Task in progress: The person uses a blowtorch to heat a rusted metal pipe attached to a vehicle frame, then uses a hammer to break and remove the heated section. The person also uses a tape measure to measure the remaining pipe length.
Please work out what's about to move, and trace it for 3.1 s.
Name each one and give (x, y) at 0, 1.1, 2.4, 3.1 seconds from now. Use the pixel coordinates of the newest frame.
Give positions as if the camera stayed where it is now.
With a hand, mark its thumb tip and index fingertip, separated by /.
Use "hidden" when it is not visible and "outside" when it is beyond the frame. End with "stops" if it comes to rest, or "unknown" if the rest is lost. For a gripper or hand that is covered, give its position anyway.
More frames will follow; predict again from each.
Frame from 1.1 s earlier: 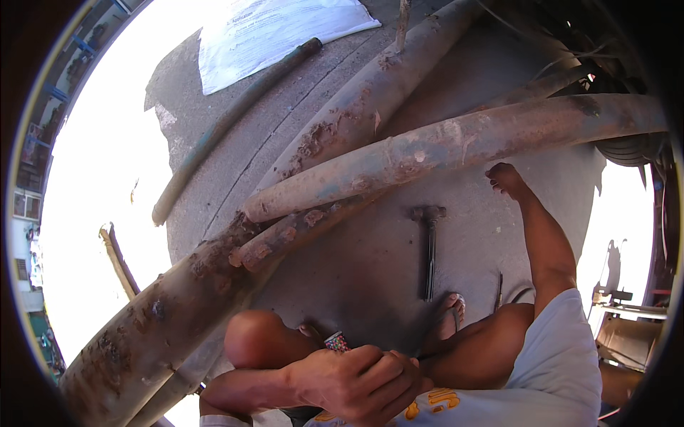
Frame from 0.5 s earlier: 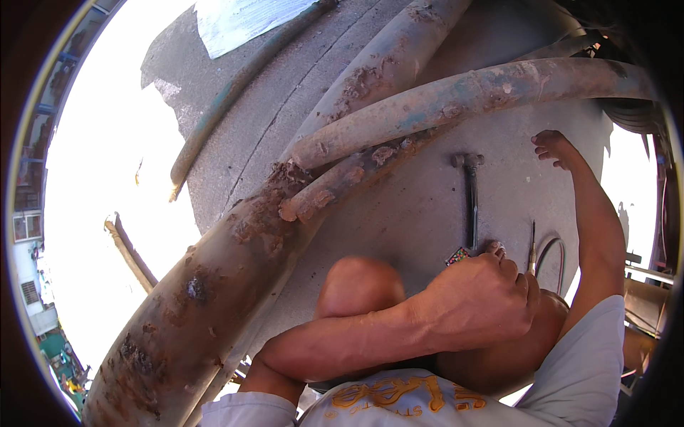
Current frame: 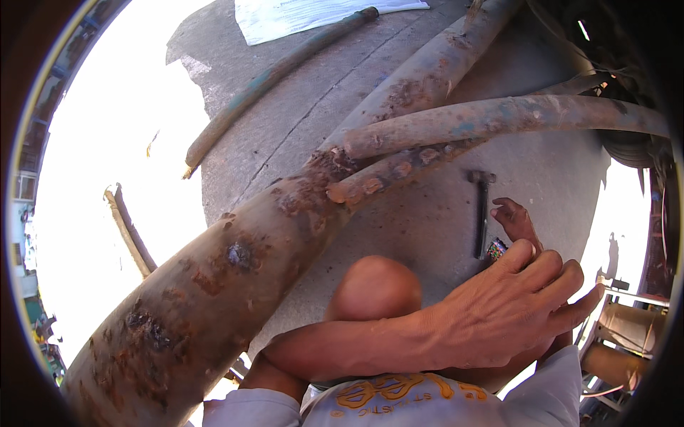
small patterned lighter: (498, 250) (582, 283) hidden hidden
gas blowtorch with hose: (525, 280) (525, 280) (524, 276) (584, 254)
left hand: (543, 321)/(580, 280) (574, 293)/(583, 278) (345, 339)/(331, 341) (353, 337)/(341, 336)
right hand: (495, 212)/(497, 203) (489, 289)/(486, 284) (520, 311)/(516, 305) (558, 282)/(563, 269)

